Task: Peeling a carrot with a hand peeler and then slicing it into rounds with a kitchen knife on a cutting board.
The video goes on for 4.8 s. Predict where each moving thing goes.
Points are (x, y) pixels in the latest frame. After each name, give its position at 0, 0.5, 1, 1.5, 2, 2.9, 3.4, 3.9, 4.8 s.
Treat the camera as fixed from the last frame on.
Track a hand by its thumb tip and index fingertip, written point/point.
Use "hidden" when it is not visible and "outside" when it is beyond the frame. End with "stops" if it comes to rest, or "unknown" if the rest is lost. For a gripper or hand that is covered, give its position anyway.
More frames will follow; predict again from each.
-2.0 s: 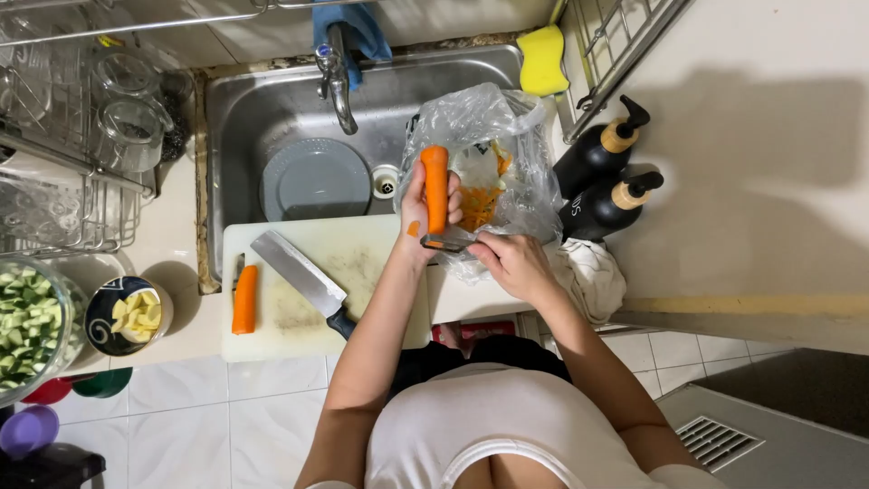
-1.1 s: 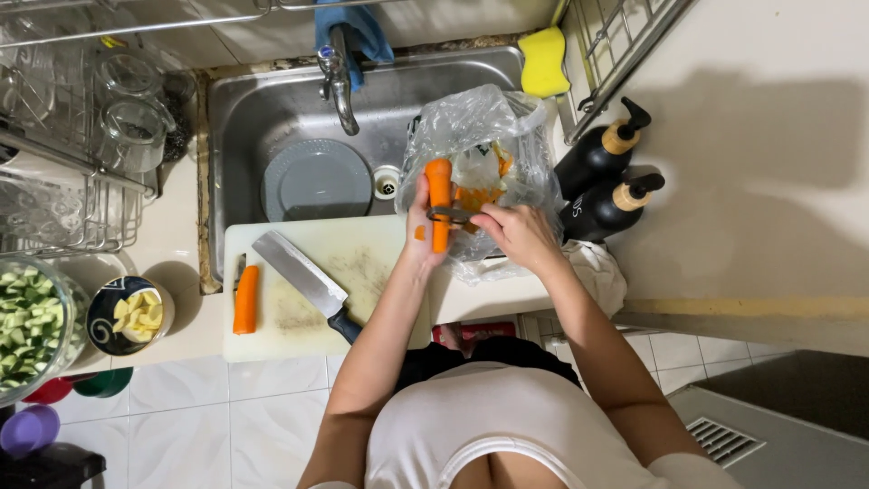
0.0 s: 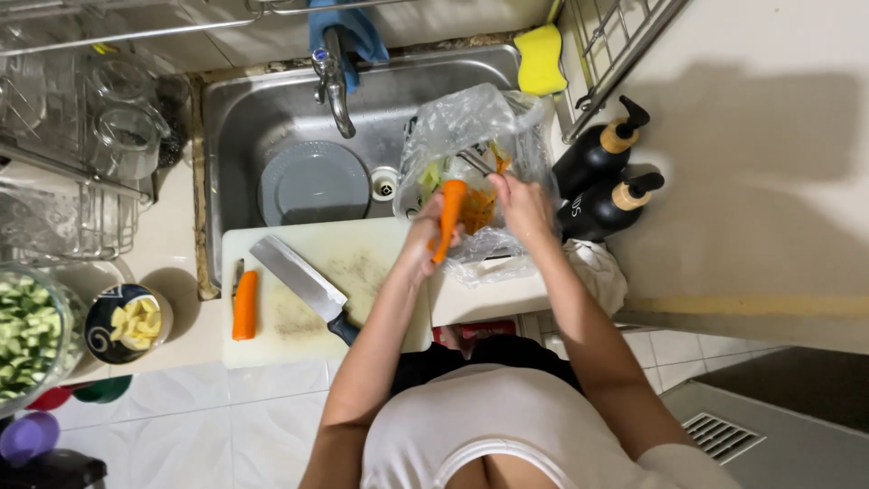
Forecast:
long tapered carrot: (449, 217) (440, 205) (448, 203) (441, 202) (469, 215) (467, 212) (466, 223) (448, 215) (447, 209)
metal hand peeler: (479, 166) (451, 229) (479, 175) (444, 223) (458, 185) (471, 196) (508, 179) (475, 199) (460, 208)
left hand: (440, 197)/(446, 186) (433, 186)/(435, 170) (438, 181)/(437, 161) (430, 183)/(432, 165) (441, 191)/(448, 184) (459, 190)/(442, 193) (472, 221)/(453, 190) (440, 214)/(450, 208) (458, 227)/(445, 216)
right hand: (490, 177)/(497, 183) (473, 232)/(480, 242) (460, 198)/(467, 197) (467, 230)/(472, 224) (466, 201)/(472, 201) (469, 235)/(486, 232) (503, 209)/(509, 220) (496, 217)/(493, 225) (463, 217)/(471, 222)

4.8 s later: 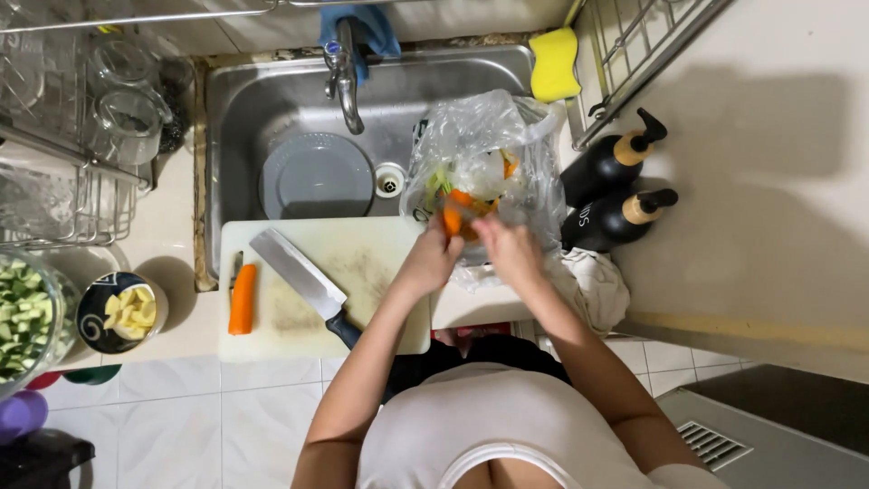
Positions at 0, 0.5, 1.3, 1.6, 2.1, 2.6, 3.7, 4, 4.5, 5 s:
metal hand peeler: (467, 213) (469, 207) (474, 193) (480, 183) (470, 211) (442, 256) (458, 209) (481, 178) (488, 169) (473, 179)
left hand: (465, 234)/(452, 221) (466, 228)/(453, 210) (460, 243)/(442, 223) (447, 227)/(457, 225) (434, 215)/(446, 208) (429, 210)/(444, 216) (437, 217)/(449, 228) (439, 220)/(447, 244) (451, 214)/(466, 212) (441, 209)/(458, 203)
right hand: (470, 223)/(477, 228) (479, 222)/(482, 221) (484, 205)/(487, 219) (495, 199)/(494, 211) (487, 226)/(488, 228) (467, 260)/(471, 260) (472, 215)/(478, 220) (499, 186)/(495, 206) (479, 195)/(482, 208) (492, 193)/(486, 217)

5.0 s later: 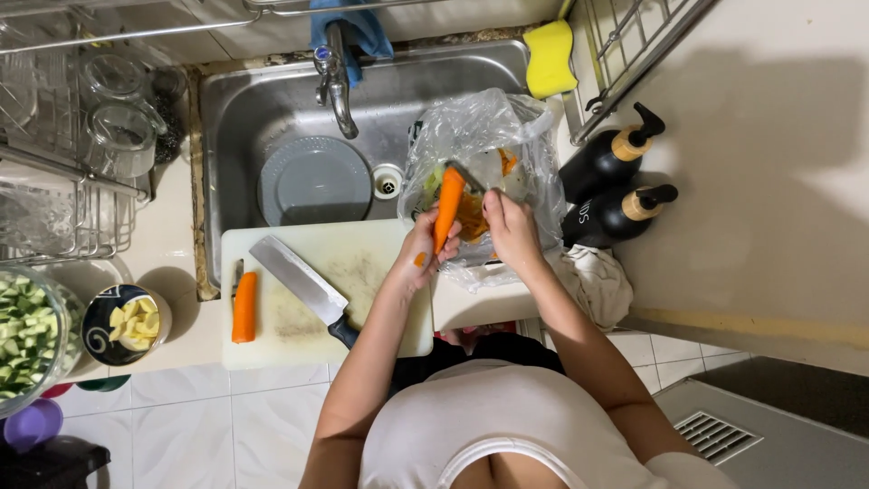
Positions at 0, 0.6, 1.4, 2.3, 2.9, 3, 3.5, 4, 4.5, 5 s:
long tapered carrot: (447, 208) (444, 210) (448, 210) (452, 222) (444, 213) (442, 211) (446, 216) (439, 212) (440, 210) (427, 172)
metal hand peeler: (470, 179) (465, 202) (480, 178) (484, 180) (462, 193) (462, 189) (480, 183) (480, 186) (483, 182) (465, 231)
left hand: (438, 210)/(455, 203) (432, 225)/(447, 220) (442, 230)/(437, 214) (454, 242)/(455, 226) (443, 231)/(440, 223) (442, 227)/(438, 219) (445, 234)/(438, 226) (441, 234)/(431, 223) (439, 232)/(428, 229) (430, 187)/(419, 182)
right hand: (489, 193)/(484, 216) (472, 214)/(480, 225) (494, 192)/(505, 203) (496, 192)/(498, 204) (478, 208)/(490, 207) (472, 203)/(483, 206) (491, 196)/(496, 207) (490, 203)/(495, 210) (499, 196)/(501, 204) (444, 236)/(451, 237)

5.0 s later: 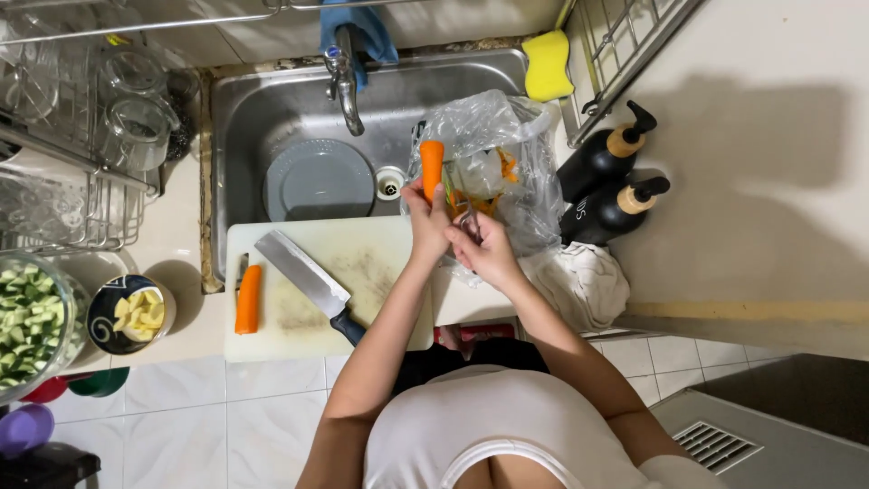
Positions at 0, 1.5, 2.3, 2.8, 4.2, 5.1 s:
long tapered carrot: (432, 171) (256, 364) (298, 311) (327, 296) (306, 301) (304, 304)
metal hand peeler: (470, 221) (186, 239) (137, 252) stops
kitchen knife with black handle: (311, 281) (311, 281) (319, 287) (350, 274) (334, 280) (330, 274)
left hand: (435, 185)/(424, 181) (252, 372)/(257, 356) (302, 311)/(293, 310) (334, 300)/(292, 279) (321, 290)/(317, 276) (318, 290)/(317, 283)
right hand: (449, 230)/(455, 231) (206, 255)/(192, 232) (375, 335)/(362, 301) (395, 307)/(392, 280) (402, 312)/(359, 289) (395, 309)/(356, 284)

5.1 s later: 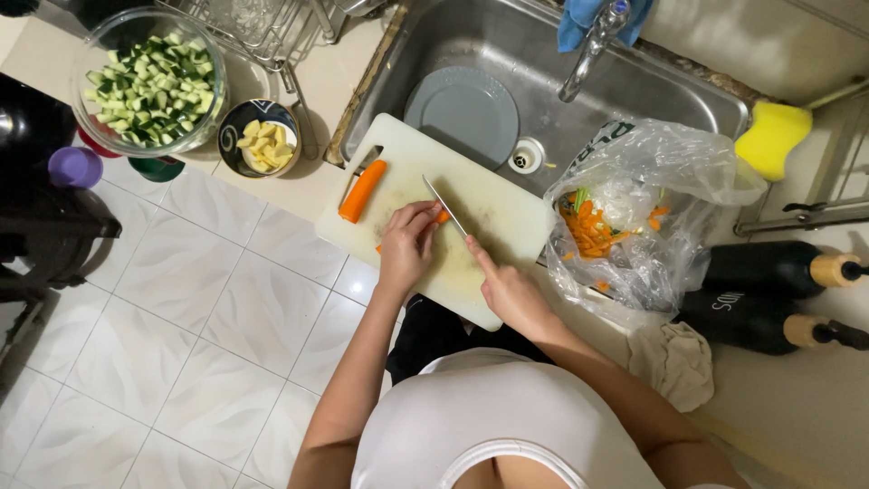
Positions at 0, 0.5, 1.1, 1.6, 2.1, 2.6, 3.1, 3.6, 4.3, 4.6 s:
kitchen knife with black handle: (451, 215) (455, 222) (449, 220) (453, 225) (454, 229) (447, 221) (444, 223) (451, 231) stops
right hand: (490, 283)/(471, 238) (497, 293)/(477, 245) (488, 284)/(468, 241) (498, 298)/(477, 255) (498, 299)/(480, 255) (488, 289)/(472, 245) (484, 288)/(465, 247) (498, 305)/(479, 257) stops

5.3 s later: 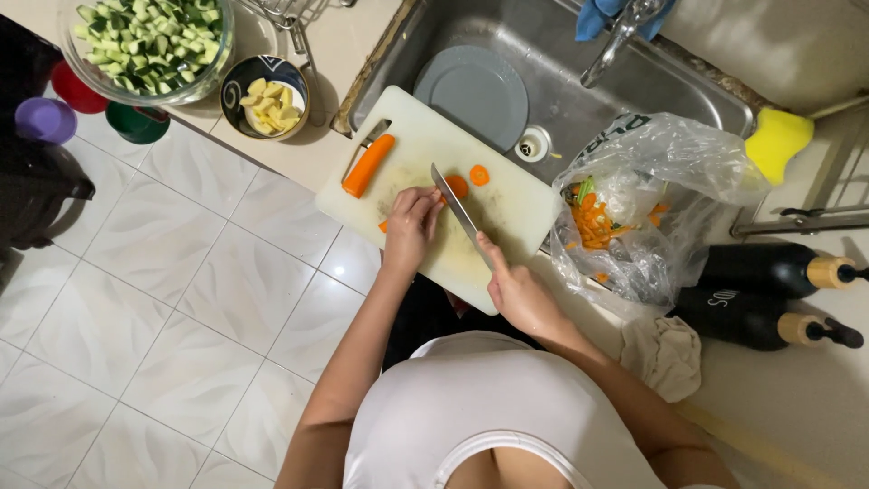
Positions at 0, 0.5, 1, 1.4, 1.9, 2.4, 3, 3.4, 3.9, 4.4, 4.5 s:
kitchen knife with black handle: (459, 209) (451, 205) (451, 207) (454, 207) (448, 204) (445, 205) (451, 212) (449, 209) (441, 207) stops
left hand: (442, 202)/(438, 201) (438, 208)/(439, 202) (439, 206)/(437, 203) (437, 207)/(436, 205) (435, 207)/(435, 203) (435, 206)/(434, 205) (431, 206)/(431, 208) (432, 206)/(431, 208) (429, 207)/(429, 207) stops
right hand: (496, 284)/(481, 239) (484, 270)/(469, 226) (489, 278)/(472, 234) (491, 278)/(474, 232) (484, 272)/(467, 229) (480, 274)/(464, 231) (489, 286)/(472, 241) (487, 281)/(470, 236) (479, 273)/(463, 230) stops

